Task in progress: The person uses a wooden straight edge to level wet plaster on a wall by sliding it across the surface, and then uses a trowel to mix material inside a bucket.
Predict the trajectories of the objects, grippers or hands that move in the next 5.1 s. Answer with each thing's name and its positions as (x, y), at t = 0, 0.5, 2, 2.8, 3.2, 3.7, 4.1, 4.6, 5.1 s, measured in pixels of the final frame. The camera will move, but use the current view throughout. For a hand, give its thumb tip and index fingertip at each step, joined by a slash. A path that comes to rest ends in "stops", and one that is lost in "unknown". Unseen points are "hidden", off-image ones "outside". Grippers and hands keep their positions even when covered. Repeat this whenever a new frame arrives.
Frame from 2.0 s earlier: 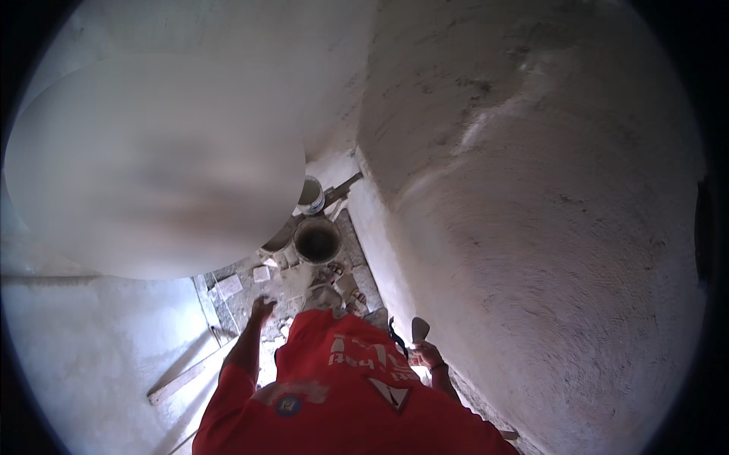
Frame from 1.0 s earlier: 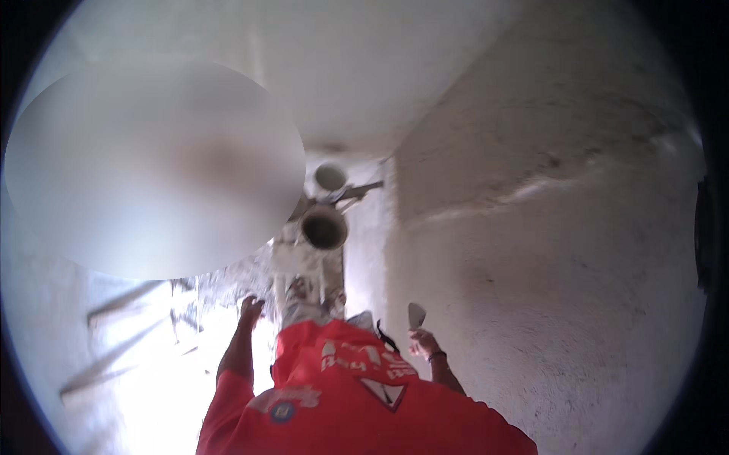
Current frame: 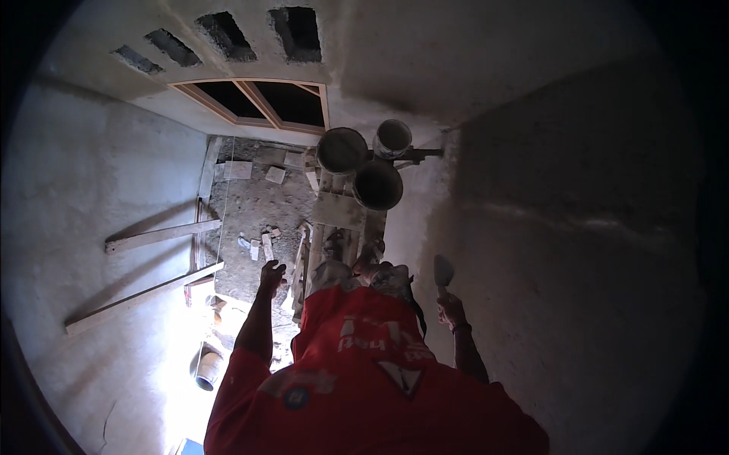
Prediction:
trowel with wooden handle: (443, 280) (437, 271) (396, 200) (392, 200) (389, 184) (366, 148) (347, 159) stops
left hand: (284, 264)/(277, 259) (297, 254)/(289, 246) (371, 197)/(369, 186) (370, 196)/(367, 184) (364, 192)/(361, 181) (371, 193)/(367, 179) (375, 196)/(371, 181) (372, 194)/(365, 180) (371, 193)/(365, 180)
right hand: (438, 302)/(440, 296) (438, 287)/(438, 291) (400, 211)/(401, 205) (395, 206)/(393, 200) (397, 199)/(394, 190) (368, 151)/(369, 148) (354, 163)/(356, 161) stops

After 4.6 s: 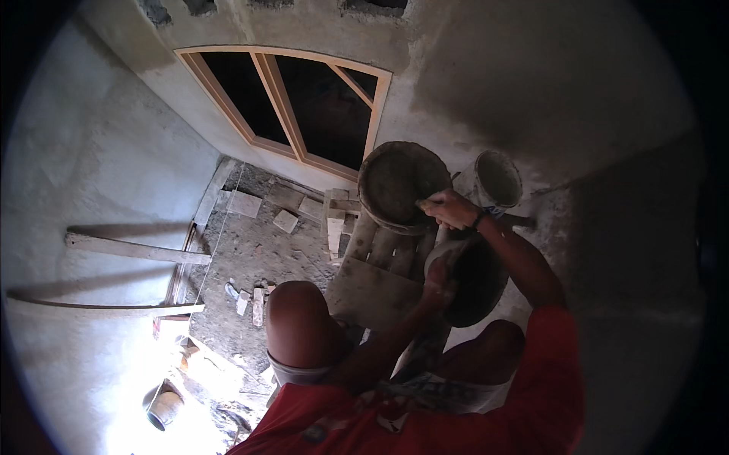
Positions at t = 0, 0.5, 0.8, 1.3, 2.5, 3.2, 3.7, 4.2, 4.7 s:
trowel with wooden handle: (417, 201) (419, 199) (439, 190) (502, 276) (433, 185) (418, 196) (433, 189) (501, 244) (492, 275)
dark mortar mixing bucket: (467, 276) (469, 277) (468, 272) (466, 270) (471, 276) (471, 271) (473, 270) (462, 266) (458, 261)
left hand: (453, 281)/(447, 252) (452, 280)/(444, 251) (447, 275)/(438, 249) (438, 266)/(423, 244) (456, 277)/(455, 248) (456, 274)/(447, 244) (451, 271)/(443, 244) (434, 264)/(420, 241) (428, 258)/(416, 237)
right hand: (429, 211)/(429, 213) (440, 209)/(436, 203) (471, 208)/(464, 198) (516, 293)/(512, 279) (447, 191)/(443, 183) (436, 206)/(432, 197) (458, 202)/(453, 192) (526, 263)/(521, 248) (503, 287)/(497, 280)

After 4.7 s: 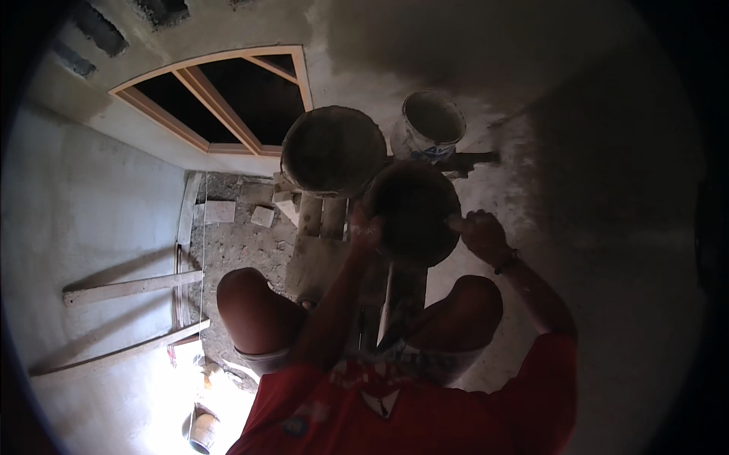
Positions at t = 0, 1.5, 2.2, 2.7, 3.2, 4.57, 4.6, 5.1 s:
trowel with wooden handle: (449, 221) (443, 230) (443, 230) (443, 230) (443, 230) (433, 221) (431, 219) (419, 207)
white bucket with blue label: (429, 127) (464, 139) (480, 157) (475, 169) (471, 143) (431, 134) stops
right hand: (463, 231)/(454, 225) (481, 163)/(481, 153) (507, 183)/(510, 169) (505, 190)/(508, 173) (501, 169)/(499, 165) (442, 235)/(443, 231) (440, 233)/(441, 229) (432, 216)/(434, 212)

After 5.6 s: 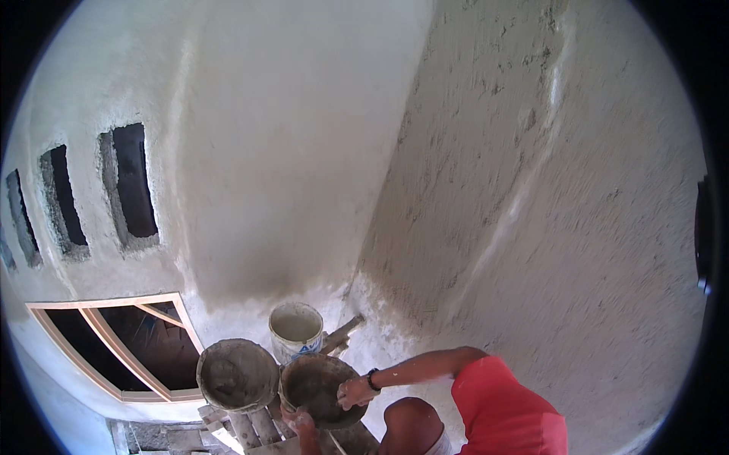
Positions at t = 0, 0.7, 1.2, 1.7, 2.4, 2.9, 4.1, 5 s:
trowel with wooden handle: (335, 403) (334, 389) (340, 386) (339, 397) (332, 382) (332, 401) (342, 402) (328, 405)
left hand: (302, 411)/(280, 404) (303, 407)/(287, 397) (311, 405)/(295, 395) (306, 409)/(294, 397) (307, 407)/(295, 397) (305, 409)/(289, 402) (312, 407)/(297, 397) (295, 415)/(280, 406)
right hand: (346, 409)/(348, 406) (348, 394)/(347, 389) (353, 385)/(351, 381) (355, 399)/(356, 395) (351, 383)/(352, 382) (349, 401)/(350, 399) (355, 403)/(360, 402) (347, 406)/(349, 403)

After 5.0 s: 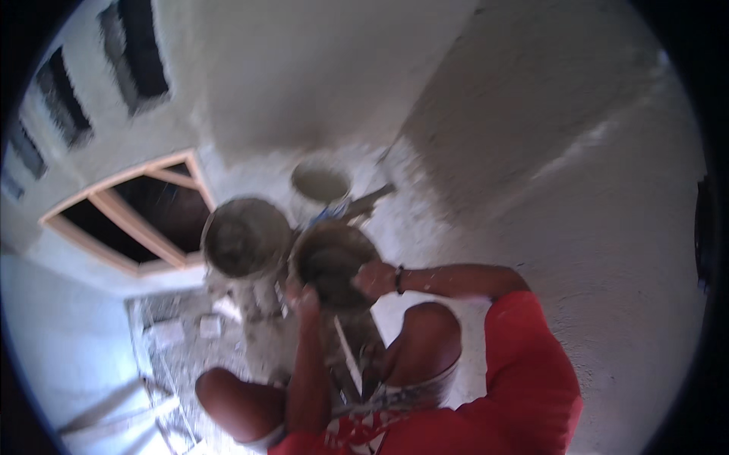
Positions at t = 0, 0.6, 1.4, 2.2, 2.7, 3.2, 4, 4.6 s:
trowel with wooden handle: (347, 283) (358, 245) (363, 251) (349, 246) (356, 265) (362, 285) (351, 276) (357, 279)
dark mortar mixing bucket: (335, 266) (343, 265) (353, 263) (346, 264) (349, 260) (345, 266) stops
left hand: (310, 286)/(296, 273) (315, 281)/(303, 266) (320, 276)/(306, 262) (317, 274)/(306, 259) (322, 274)/(311, 264) (320, 284)/(310, 271) stops
right hand: (367, 286)/(370, 283) (368, 255)/(368, 250) (371, 263)/(370, 256) (363, 254)/(365, 250) (374, 273)/(371, 272) (377, 288)/(376, 284) (365, 283)/(369, 282) (373, 287)/(373, 283)

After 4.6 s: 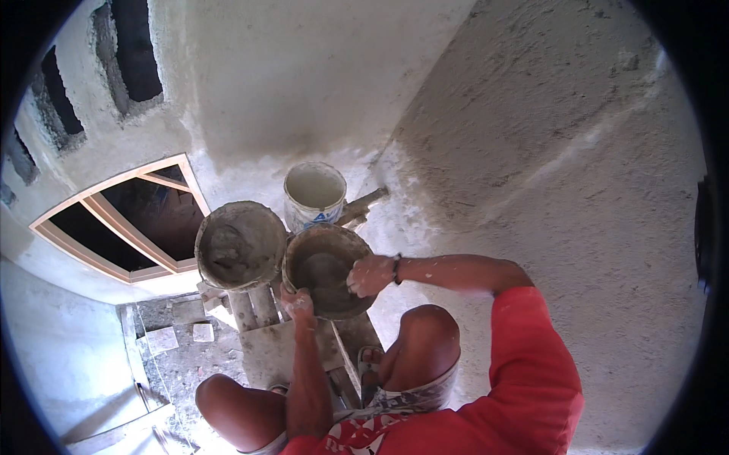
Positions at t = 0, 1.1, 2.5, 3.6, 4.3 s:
trowel with wooden handle: (344, 284) (339, 276) (334, 285) (340, 273) (328, 277)
left hand: (303, 290)/(293, 277) (296, 292)/(284, 280) (297, 291)/(283, 280) (304, 294)/(302, 292) (292, 293)/(288, 291)
right hand: (361, 292)/(360, 287) (355, 282)/(356, 283) (351, 293)/(353, 291) (353, 277)/(355, 276) (343, 287)/(345, 284)

